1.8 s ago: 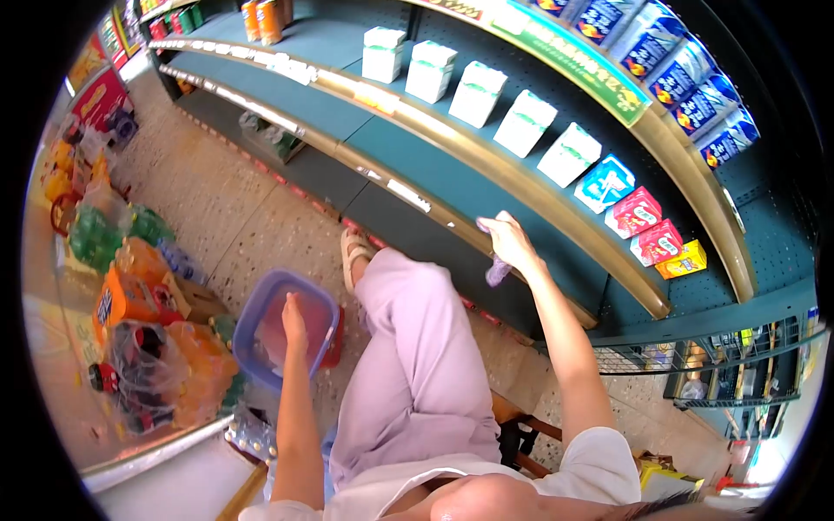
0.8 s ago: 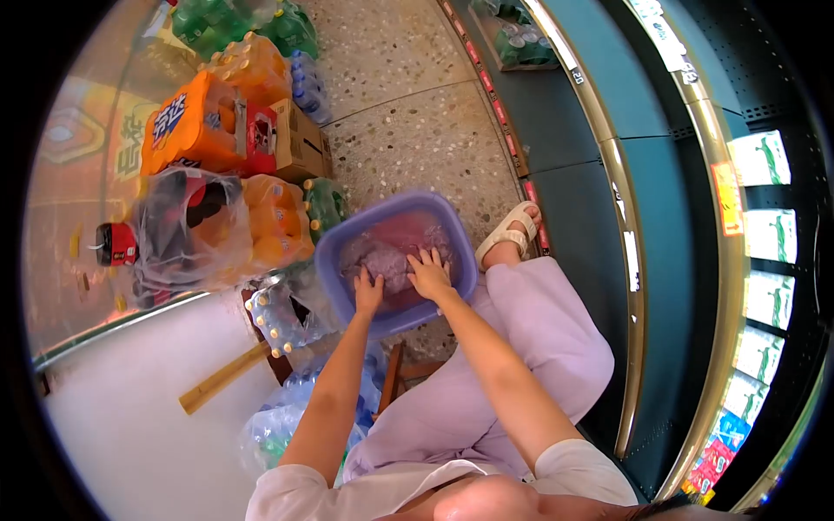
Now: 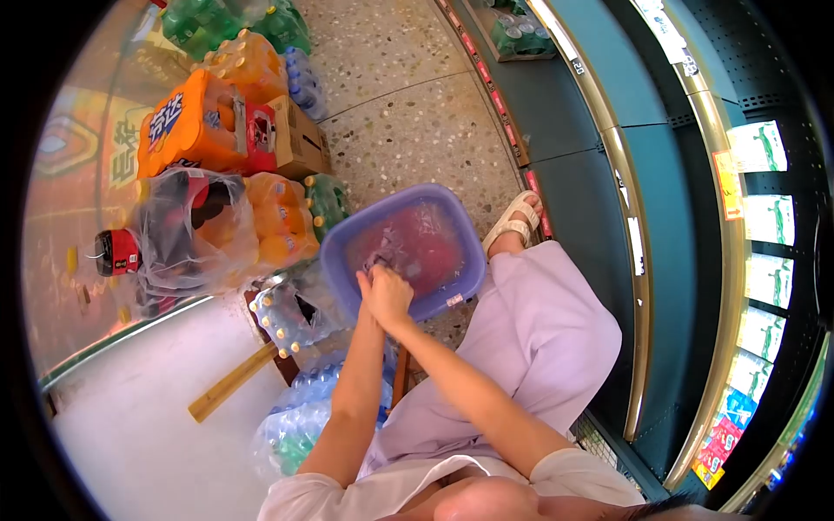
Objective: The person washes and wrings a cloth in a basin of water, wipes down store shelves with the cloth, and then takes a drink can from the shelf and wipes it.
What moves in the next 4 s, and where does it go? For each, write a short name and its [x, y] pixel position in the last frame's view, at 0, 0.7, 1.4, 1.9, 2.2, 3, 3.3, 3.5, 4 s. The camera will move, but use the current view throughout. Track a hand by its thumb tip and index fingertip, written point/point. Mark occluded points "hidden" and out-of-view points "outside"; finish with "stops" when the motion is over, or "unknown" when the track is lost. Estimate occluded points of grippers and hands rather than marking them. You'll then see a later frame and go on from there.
purple cloth: [380, 262] [400, 269] [398, 277] [398, 280] [405, 267] [385, 255] [389, 264] [386, 269] [400, 259]
left hand: [369, 258]/[390, 255] [383, 269]/[363, 257] [372, 296]/[361, 296] [364, 302]/[356, 295] [388, 290]/[380, 281] [373, 259]/[392, 253] [374, 257]/[391, 261] [390, 271]/[399, 270] [381, 262]/[377, 257]
right hand: [363, 273]/[373, 278] [424, 274]/[419, 251] [443, 268]/[435, 262] [442, 268]/[438, 265] [440, 263]/[427, 242] [381, 255]/[392, 255] [377, 288]/[379, 277] [364, 281]/[376, 280] [427, 269]/[417, 244]

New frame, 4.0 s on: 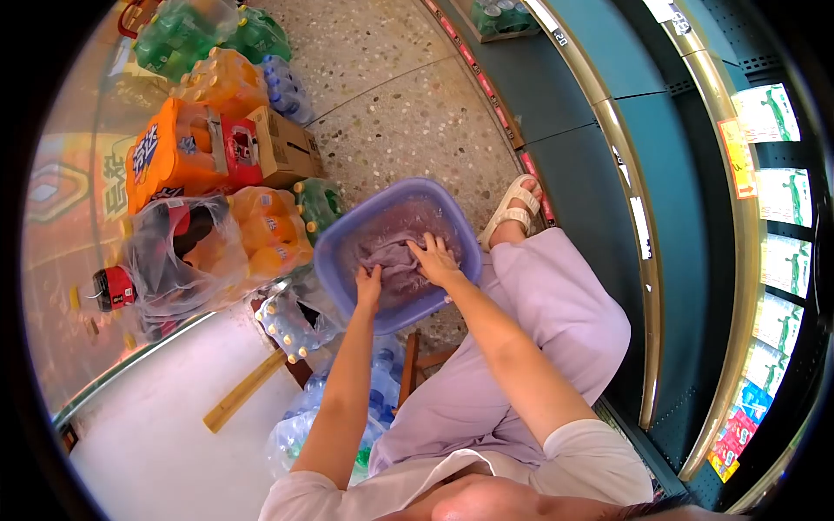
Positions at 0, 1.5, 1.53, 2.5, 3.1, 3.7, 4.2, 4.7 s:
purple cloth: [395, 258] [393, 269] [394, 269] [379, 275] [385, 263] [386, 263] [364, 301] [366, 300]
left hand: [376, 263]/[373, 257] [381, 269]/[352, 260] [381, 267]/[352, 261] [368, 263]/[386, 254] [360, 256]/[363, 254] [377, 255]/[379, 252] [348, 295]/[360, 281] [355, 292]/[375, 278]
right hand: [423, 266]/[410, 241] [416, 263]/[413, 245] [415, 263]/[413, 246] [376, 251]/[387, 259] [402, 240]/[410, 233] [383, 289]/[378, 280] [364, 270]/[359, 266] [346, 278]/[348, 275]

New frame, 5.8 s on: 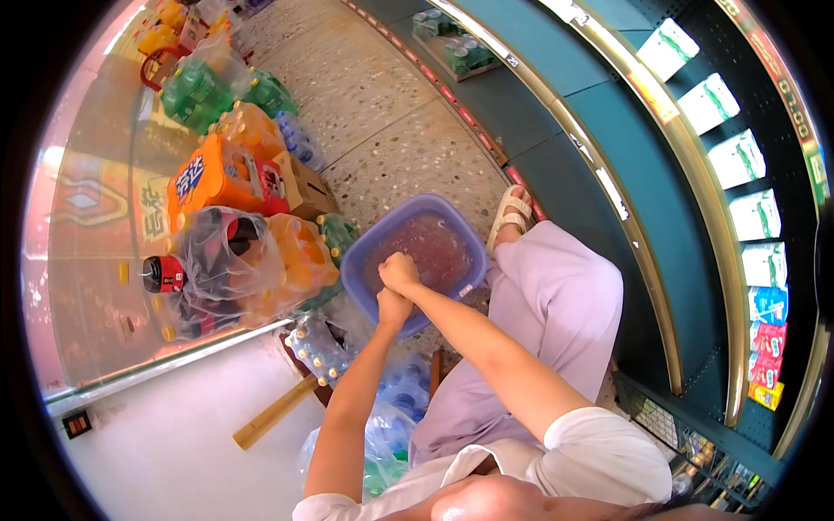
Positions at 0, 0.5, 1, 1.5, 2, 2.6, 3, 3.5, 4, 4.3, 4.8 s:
purple cloth: [392, 287] [386, 293] [361, 272] [552, 295] [720, 383] [718, 452] [711, 471] [692, 482] [697, 473] [698, 472] [701, 462]
black smartphone: hidden hidden hidden hidden hidden hidden hidden hidden [723, 411] [662, 257] [634, 241]
left hand: [412, 287]/[405, 287] [407, 299]/[401, 299] [324, 258]/[348, 250] [536, 270]/[551, 243] [726, 393]/[714, 392] [748, 456]/[735, 451] unknown
right hand: [380, 265]/[384, 268] [369, 278]/[376, 276] [392, 300]/[385, 270] [607, 293]/[570, 270] [714, 397]/[715, 386] [712, 458]/[722, 438] [707, 489]/[722, 468] [689, 506]/[703, 484] [696, 494]/[707, 476] [696, 490]/[706, 476] [701, 474]/[710, 463]

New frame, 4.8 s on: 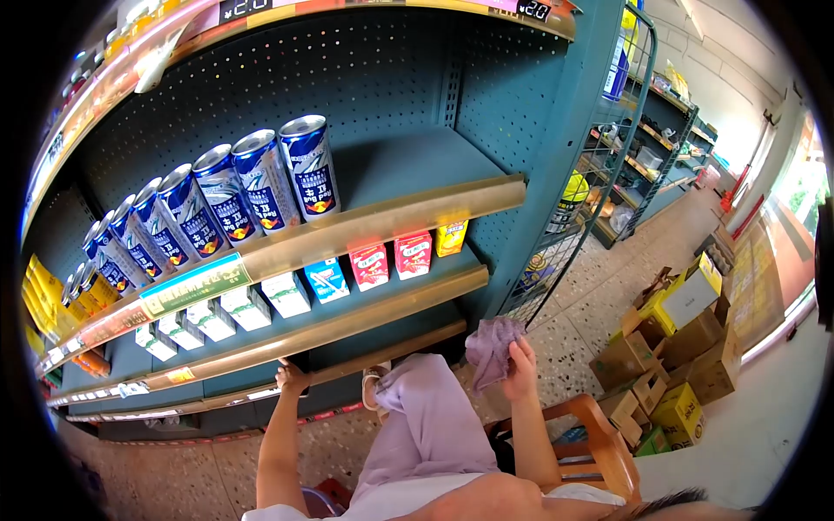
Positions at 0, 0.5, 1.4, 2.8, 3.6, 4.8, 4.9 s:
purple cloth: [491, 349] [477, 309] [513, 203] [518, 199] [488, 195] [489, 202] [488, 203]
left hand: [314, 375]/[275, 354] [357, 354]/[349, 338] [299, 324]/[289, 311] [320, 320]/[316, 317] stops
right hand: [510, 344]/[504, 327] [503, 303]/[503, 299] [505, 220]/[517, 191] [513, 214]/[524, 187] [486, 219]/[492, 181] [489, 222]/[496, 188] [483, 226]/[493, 189]

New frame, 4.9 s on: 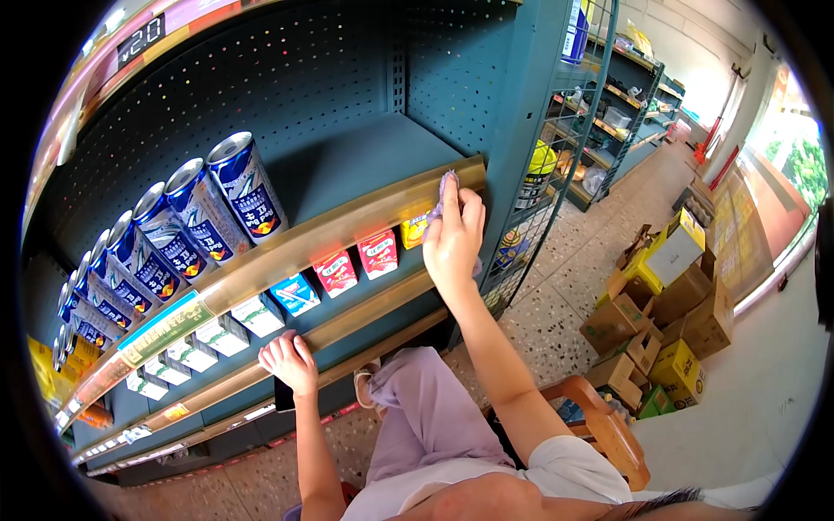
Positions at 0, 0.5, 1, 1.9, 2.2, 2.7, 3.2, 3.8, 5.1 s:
purple cloth: [446, 191] [394, 221] [466, 199] [372, 211] [373, 211] [415, 207] [331, 231] [381, 225] [376, 212]
black smartphone: [284, 395] [284, 395] [284, 395] [284, 395] [284, 395] [284, 395] [284, 395] [284, 395] [146, 367]
left hand: [295, 337]/[291, 333] [295, 336]/[291, 333] [296, 338]/[291, 334] [296, 337]/[291, 333] [295, 338]/[291, 334] [295, 339]/[291, 335] [297, 338]/[290, 333] [309, 384]/[289, 376] [157, 360]/[148, 352]
right hand: [444, 217]/[449, 176] [396, 244]/[402, 202] [468, 208]/[484, 175] [380, 244]/[367, 204] [385, 243]/[369, 203] [420, 225]/[416, 183] [344, 256]/[317, 221] [391, 237]/[373, 199] [383, 241]/[368, 200]

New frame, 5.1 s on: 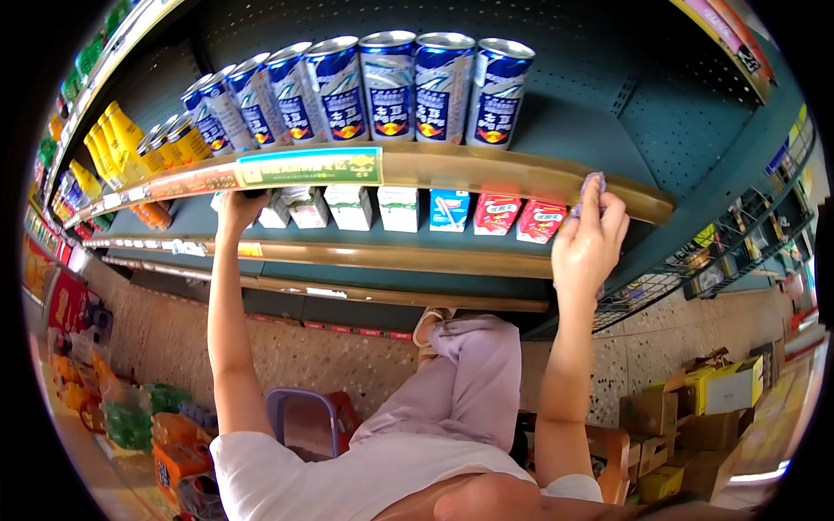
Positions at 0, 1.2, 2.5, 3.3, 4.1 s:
purple cloth: [592, 189] [543, 176] [504, 177] [473, 186] [585, 218]
left hand: [264, 194]/[258, 183] [386, 251]/[380, 235] stops
right hand: [580, 216]/[594, 175] [539, 209]/[540, 165] [506, 209]/[492, 162] [465, 216]/[476, 175] [586, 226]/[606, 196]

